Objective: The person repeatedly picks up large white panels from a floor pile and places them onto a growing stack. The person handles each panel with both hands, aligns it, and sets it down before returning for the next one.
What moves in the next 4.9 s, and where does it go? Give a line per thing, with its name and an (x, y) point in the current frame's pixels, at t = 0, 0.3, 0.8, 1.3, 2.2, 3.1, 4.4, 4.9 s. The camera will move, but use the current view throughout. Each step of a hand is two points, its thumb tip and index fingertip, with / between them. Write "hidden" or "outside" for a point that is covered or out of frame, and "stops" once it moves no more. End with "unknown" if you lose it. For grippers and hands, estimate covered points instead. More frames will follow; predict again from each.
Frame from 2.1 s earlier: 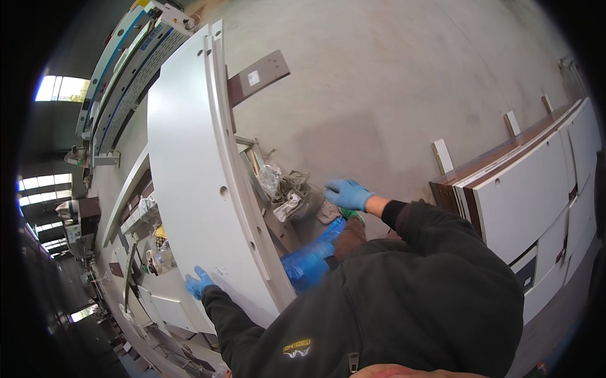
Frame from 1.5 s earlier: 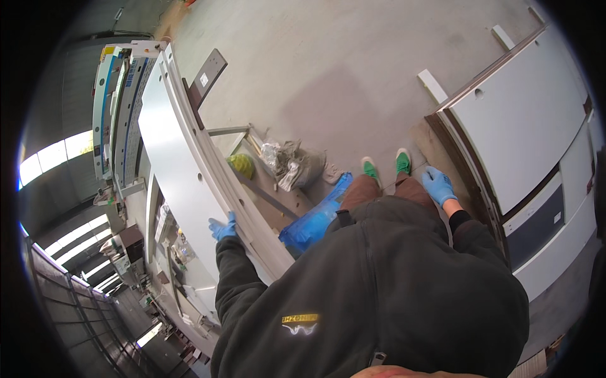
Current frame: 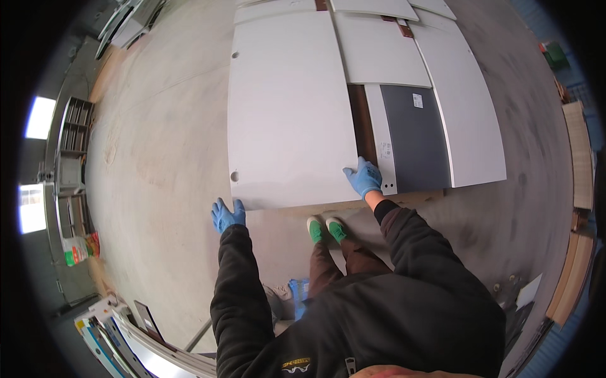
white panel with hinge holes: (466, 104) (466, 104) (466, 104) (466, 104) (466, 104) (464, 104) (489, 146) (506, 193)
left hand: (239, 202)/(218, 199) (308, 183)/(290, 163) (435, 196)/(433, 173) (464, 184)/(456, 161) (469, 161)/(455, 160) (448, 162)/(430, 171) (474, 235)/(475, 233) (490, 290)/(486, 299)
right hand: (345, 169)/(360, 162) (350, 177)/(361, 165) (436, 266)/(435, 266) (480, 259)/(478, 257) (523, 187)/(522, 189) (480, 119)/(477, 123) (499, 100)/(487, 104) (507, 136)/(498, 146)

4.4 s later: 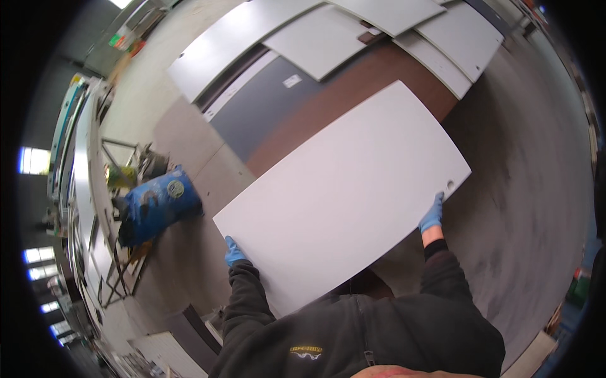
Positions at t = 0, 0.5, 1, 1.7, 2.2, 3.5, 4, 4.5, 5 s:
white panel with hinge holes: (341, 194) (294, 250) (217, 271) (235, 250) (319, 186) (362, 128) (368, 124) stops
left hand: (229, 233)/(241, 243) (218, 318)/(213, 321) (183, 336)/(187, 339) (164, 300)/(171, 302) (203, 251)/(213, 255) (257, 186)/(262, 200) (259, 185)/(262, 198) (259, 181)/(262, 198) (262, 180)/(264, 195)
right hand: (440, 191)/(421, 183) (388, 218)/(365, 217) (295, 234)/(283, 224) (326, 227)/(309, 222) (408, 172)/(392, 164) (426, 135)/(433, 147) (427, 133)/(433, 145) (426, 127)/(434, 138) (427, 127)/(433, 138)

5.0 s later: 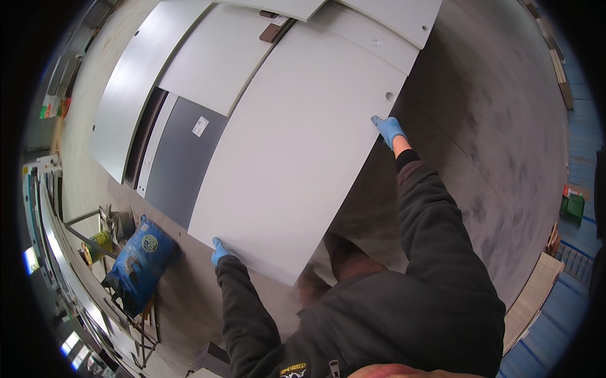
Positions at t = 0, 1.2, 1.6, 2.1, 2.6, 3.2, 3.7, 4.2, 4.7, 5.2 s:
white panel with hinge holes: (301, 146) (290, 160) (291, 160) (290, 165) (283, 163) stops
left hand: (216, 236)/(225, 245) (225, 236)/(233, 245) (226, 234)/(234, 240) (251, 245)/(253, 244) (249, 248)/(249, 245) (287, 309)/(292, 308) (287, 298)/(291, 296) (279, 314)/(281, 314) (273, 295)/(274, 295) (280, 276)/(283, 279)
right hand: (372, 118)/(383, 126) (315, 234)/(310, 236) (315, 231)/(310, 233) (309, 247)/(305, 250) (310, 246)/(305, 251) (308, 248)/(305, 253) (310, 247)/(308, 251) (306, 248)/(305, 248) (304, 254)/(308, 258) (350, 231)/(352, 236)

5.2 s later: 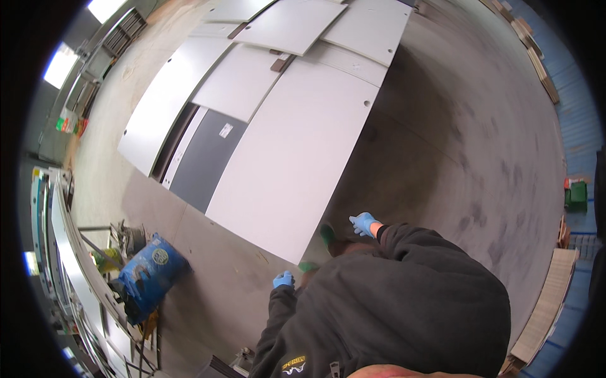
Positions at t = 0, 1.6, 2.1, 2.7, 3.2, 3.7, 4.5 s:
left hand: (288, 269)/(291, 272) (391, 139)/(382, 145) (421, 103)/(417, 105) (427, 120)/(423, 120) (429, 132)/(424, 134) (419, 175)/(415, 176) (430, 220)/(428, 219)
right hand: (349, 218)/(352, 225) (441, 166)/(443, 171) (461, 142)/(460, 143) (466, 127)/(466, 132) (454, 119)/(456, 123) (443, 109)/(444, 114) (438, 153)/(433, 156)

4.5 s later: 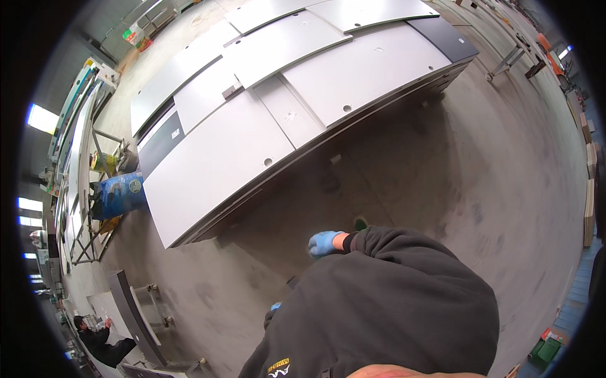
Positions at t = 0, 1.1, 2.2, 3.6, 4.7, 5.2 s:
long white panel with hinge holes and label: (78, 156) (78, 156) (78, 156) (78, 156) (86, 147) (83, 144)
left hand: (285, 297)/(285, 295) (236, 331)/(236, 329) (139, 279)/(140, 279) (69, 178)/(70, 176) (72, 166)/(72, 170) (75, 163)/(76, 170)
right hand: (314, 248)/(315, 247) (221, 280)/(227, 277) (141, 250)/(147, 249) (118, 155)/(122, 156) (94, 122)/(97, 122) (88, 124)/(92, 126)

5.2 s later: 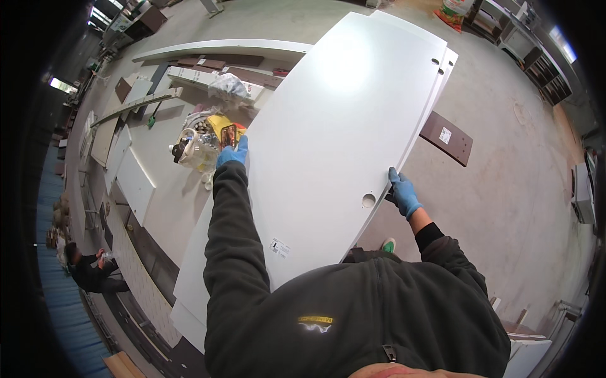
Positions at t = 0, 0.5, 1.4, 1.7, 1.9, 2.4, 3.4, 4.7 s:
long white panel with hinge holes and label: (317, 161) (315, 155) (348, 187) (381, 225) (390, 251) (391, 333) outside outside
left hand: (243, 140)/(233, 153) (243, 144)/(231, 151) (238, 168)/(226, 184) (275, 198)/(254, 220) (300, 229)/(271, 243) (305, 344)/(276, 327) outside outside
right hand: (390, 168)/(385, 173) (380, 169)/(376, 178) (409, 226)/(401, 233) (430, 267)/(419, 266) (427, 294)/(417, 290) (388, 360)/(391, 352) outside outside

